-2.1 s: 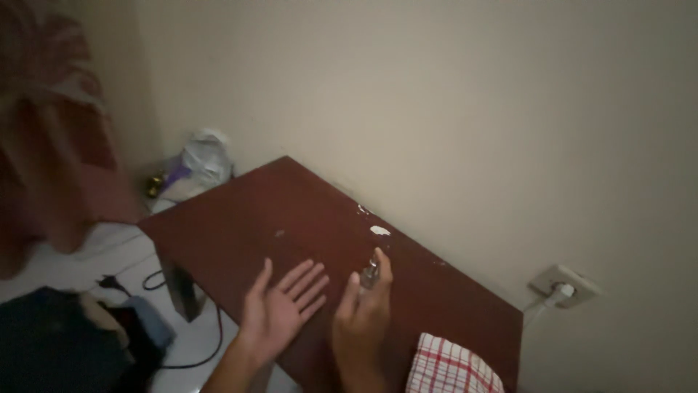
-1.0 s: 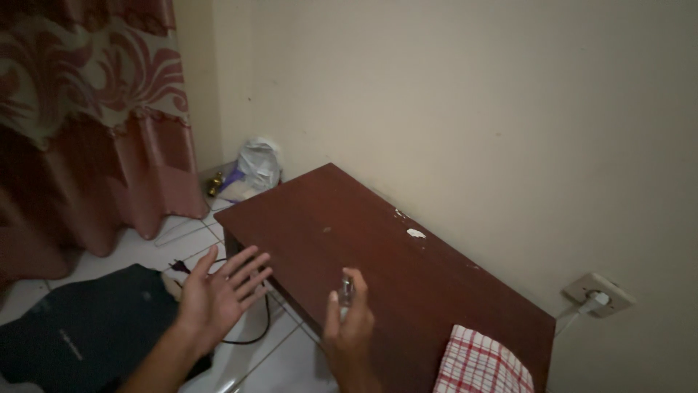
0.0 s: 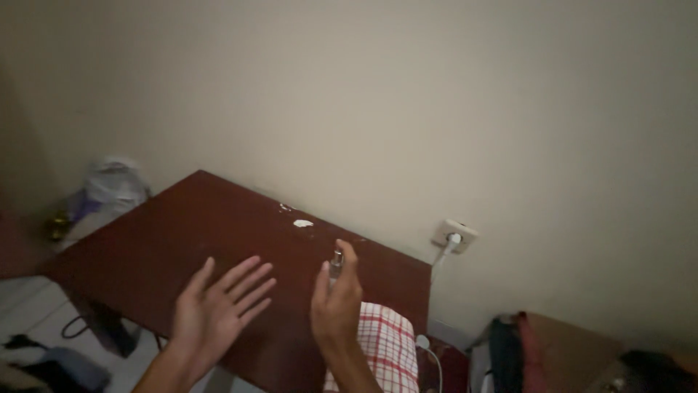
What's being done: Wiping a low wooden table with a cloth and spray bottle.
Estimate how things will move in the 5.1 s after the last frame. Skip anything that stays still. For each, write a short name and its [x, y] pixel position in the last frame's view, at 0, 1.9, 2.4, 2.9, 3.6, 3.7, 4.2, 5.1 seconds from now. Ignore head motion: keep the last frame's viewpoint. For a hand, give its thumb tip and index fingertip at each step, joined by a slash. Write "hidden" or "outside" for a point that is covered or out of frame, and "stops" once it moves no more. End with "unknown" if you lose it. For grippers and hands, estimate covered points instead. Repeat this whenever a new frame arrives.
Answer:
small clear spray bottle: [336, 269] hidden [242, 325] [262, 346] [287, 322] [295, 320] [346, 319] [553, 362]
left hand: [209, 254]/[258, 259] [150, 283]/[204, 286] outside/[75, 284] outside/[43, 293] [143, 253]/[220, 262] [144, 251]/[220, 264] [200, 258]/[264, 271] [447, 270]/[489, 296]

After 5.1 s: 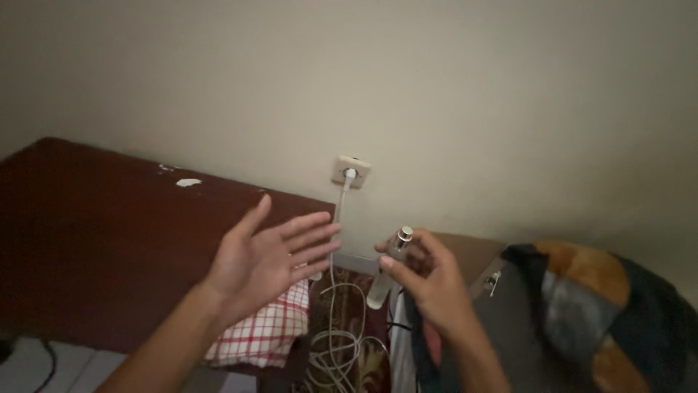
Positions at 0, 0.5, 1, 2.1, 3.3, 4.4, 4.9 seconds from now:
small clear spray bottle: [390, 265] [418, 304] [402, 364] [403, 371] hidden hidden hidden
small silver bottle cap: [315, 277] [315, 277] [315, 277] [315, 277] [315, 277] [321, 283] [348, 290]
left hand: [267, 196]/[328, 216] [362, 277]/[391, 281] [362, 324]/[383, 334] [363, 329]/[386, 337] [233, 218]/[283, 229] [222, 245]/[265, 258] [272, 234]/[321, 263]
right hand: [386, 264]/[389, 242] [415, 317]/[416, 298] [397, 368]/[399, 352] [399, 375]/[401, 357] [302, 273]/[309, 248] [324, 287]/[326, 279] [360, 295]/[349, 274]

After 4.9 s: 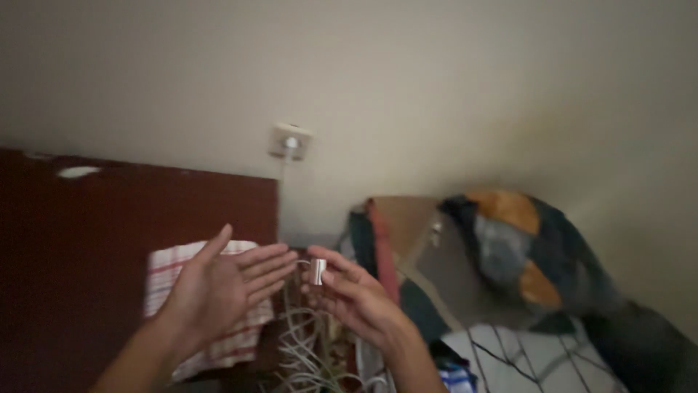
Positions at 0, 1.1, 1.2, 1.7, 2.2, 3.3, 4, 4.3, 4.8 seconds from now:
red and white checkered cloth: [207, 311] [207, 311] [207, 311] [207, 311] [197, 293] [218, 208] [206, 202] [193, 279] [225, 212]
small silver bottle cap: [317, 271] outside outside hidden hidden hidden hidden hidden hidden
left hand: [228, 225]/[285, 248] [524, 361]/outside [513, 347]/outside [338, 239]/[377, 267] [61, 212]/[142, 236] [144, 169]/[181, 187] [5, 210]/[101, 219] outside/[67, 228] [21, 230]/[119, 230]
right hand: [331, 273]/[315, 255] outside outside [467, 303]/[426, 297] [163, 327]/[181, 269] [180, 231]/[200, 192] [180, 215]/[182, 198] [178, 306]/[170, 285] [198, 228]/[199, 209]

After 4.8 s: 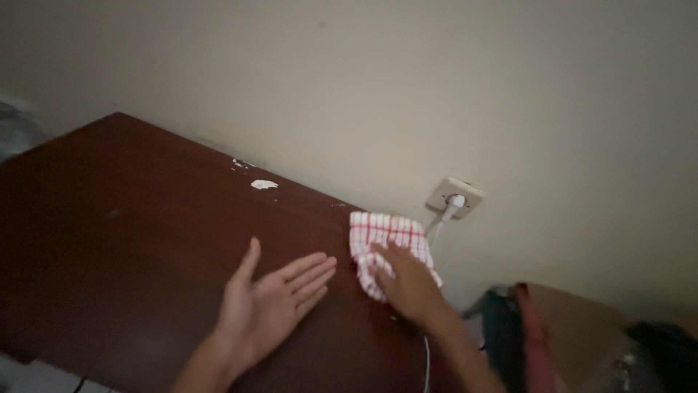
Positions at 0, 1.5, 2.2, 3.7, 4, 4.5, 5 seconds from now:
red and white checkered cloth: [393, 254] [362, 272] [345, 263] [334, 224] [315, 270] [293, 342] [306, 263]
left hand: [253, 236]/[320, 256] [253, 241]/[322, 251] [258, 240]/[326, 254] [230, 329]/[213, 270] [224, 326]/[211, 269] [222, 325]/[212, 273] [225, 335]/[213, 277]
right hand: [375, 269]/[375, 247] [354, 292]/[355, 260] [347, 281]/[341, 259] [303, 234]/[304, 218] [283, 296]/[282, 269] outside/[250, 370] [262, 276]/[264, 249]

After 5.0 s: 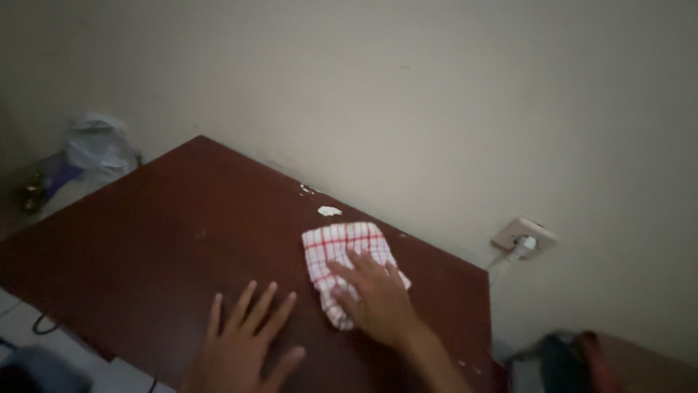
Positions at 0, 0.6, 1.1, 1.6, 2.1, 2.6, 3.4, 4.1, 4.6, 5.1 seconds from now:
red and white checkered cloth: [351, 271] [346, 213] [355, 309] [399, 255] [358, 235] [377, 355] [431, 262] [466, 387] [462, 268] [448, 322]
left hand: [299, 351]/[288, 292] [298, 349]/[283, 289] [296, 344]/[282, 287] [300, 340]/[285, 283] [299, 338]/[279, 280] [288, 336]/[279, 278] [299, 334]/[285, 278] [289, 334]/[278, 280] [301, 334]/[292, 280] [300, 337]/[293, 283]
right hand: [333, 294]/[332, 264] [326, 222]/[329, 204] [341, 332]/[339, 298] [381, 271]/[379, 246] [340, 251]/[341, 228] [364, 391]/[358, 349] [410, 275]/[410, 252] outside/[441, 366] [440, 280]/[443, 254] [428, 340]/[427, 307]

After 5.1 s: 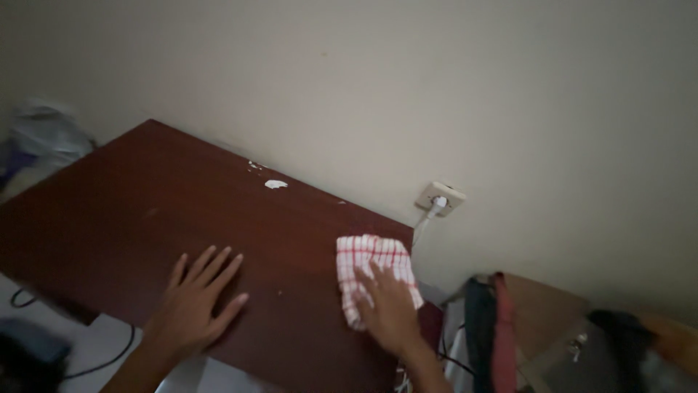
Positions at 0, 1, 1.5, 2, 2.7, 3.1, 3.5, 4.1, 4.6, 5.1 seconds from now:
red and white checkered cloth: [375, 278] [359, 236] [338, 243] [281, 315] [290, 193] [273, 217] [265, 292] [244, 251] [246, 182] [241, 188]
left hand: [243, 298]/[237, 253] [249, 297]/[244, 250] [243, 303]/[236, 258] [236, 299]/[231, 258] [248, 311]/[237, 263] [245, 299]/[228, 256] [235, 287]/[214, 247] [236, 289]/[213, 249] [239, 302]/[225, 268] [234, 295]/[225, 267]
right hand: [357, 293]/[359, 268] [340, 250]/[344, 224] [320, 259]/[321, 237] [271, 357]/[262, 327] [277, 205]/[277, 185] [264, 232]/[257, 215] [256, 325]/[244, 301] [236, 278]/[227, 251] [230, 196]/[228, 178] [232, 201]/[225, 187]

